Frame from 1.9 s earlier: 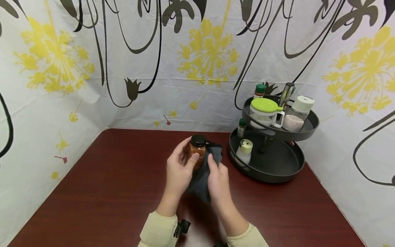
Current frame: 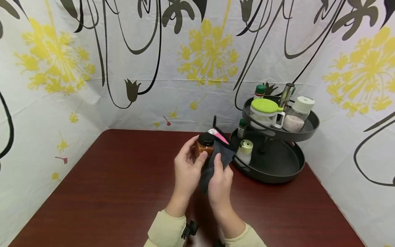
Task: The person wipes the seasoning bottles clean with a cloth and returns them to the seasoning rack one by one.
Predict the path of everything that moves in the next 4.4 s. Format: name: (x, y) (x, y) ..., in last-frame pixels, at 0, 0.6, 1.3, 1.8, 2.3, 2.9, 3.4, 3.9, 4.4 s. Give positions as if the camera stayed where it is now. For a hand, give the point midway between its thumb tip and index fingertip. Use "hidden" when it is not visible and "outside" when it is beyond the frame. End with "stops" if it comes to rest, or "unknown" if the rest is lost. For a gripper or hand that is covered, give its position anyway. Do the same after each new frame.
dark gray cleaning cloth: (215, 158) (217, 155) (217, 152) (216, 157) (208, 172) (209, 173) (217, 157) (216, 159) (206, 173)

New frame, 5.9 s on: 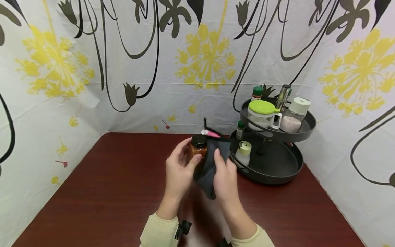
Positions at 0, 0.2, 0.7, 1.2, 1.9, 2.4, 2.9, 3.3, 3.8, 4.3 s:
black-capped jar of orange-brown spice: (199, 149) (194, 150) (198, 151) (195, 148) (186, 147) (192, 150) (195, 151) (191, 149) (189, 150) (187, 146)
dark gray cleaning cloth: (211, 165) (214, 158) (212, 173) (210, 171) (206, 173) (210, 172) (213, 167) (213, 170) (211, 176) (206, 174)
left hand: (200, 146) (195, 143) (202, 148) (200, 146) (190, 144) (195, 147) (198, 148) (194, 147) (192, 148) (190, 144)
right hand: (218, 148) (225, 143) (225, 152) (220, 153) (222, 152) (220, 152) (224, 149) (227, 149) (223, 151) (217, 151)

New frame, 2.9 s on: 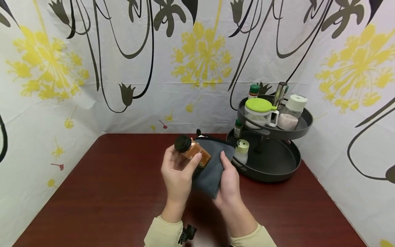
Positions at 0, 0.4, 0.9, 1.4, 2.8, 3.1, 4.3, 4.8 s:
black-capped jar of orange-brown spice: (193, 151) (188, 149) (186, 150) (184, 146) (191, 151) (182, 147) (177, 156) (212, 152)
dark gray cleaning cloth: (211, 167) (211, 169) (209, 176) (204, 173) (211, 166) (208, 171) (239, 167) (270, 178)
left hand: (196, 148) (191, 147) (189, 147) (187, 144) (194, 148) (188, 145) (183, 153) (218, 148)
right hand: (221, 148) (224, 148) (221, 150) (214, 150) (219, 144) (219, 147) (251, 148) (282, 159)

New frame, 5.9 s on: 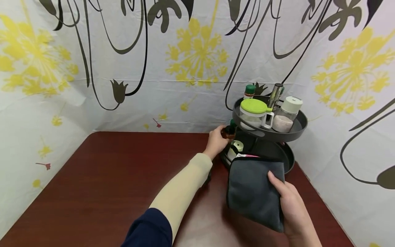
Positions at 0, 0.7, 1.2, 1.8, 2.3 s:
dark gray cleaning cloth: (256, 191) (251, 187) (236, 177) (223, 180) (202, 194)
left hand: (233, 132) (223, 133) (187, 153) (171, 157) (168, 159)
right hand: (270, 171) (263, 166) (252, 159) (234, 161) (209, 174)

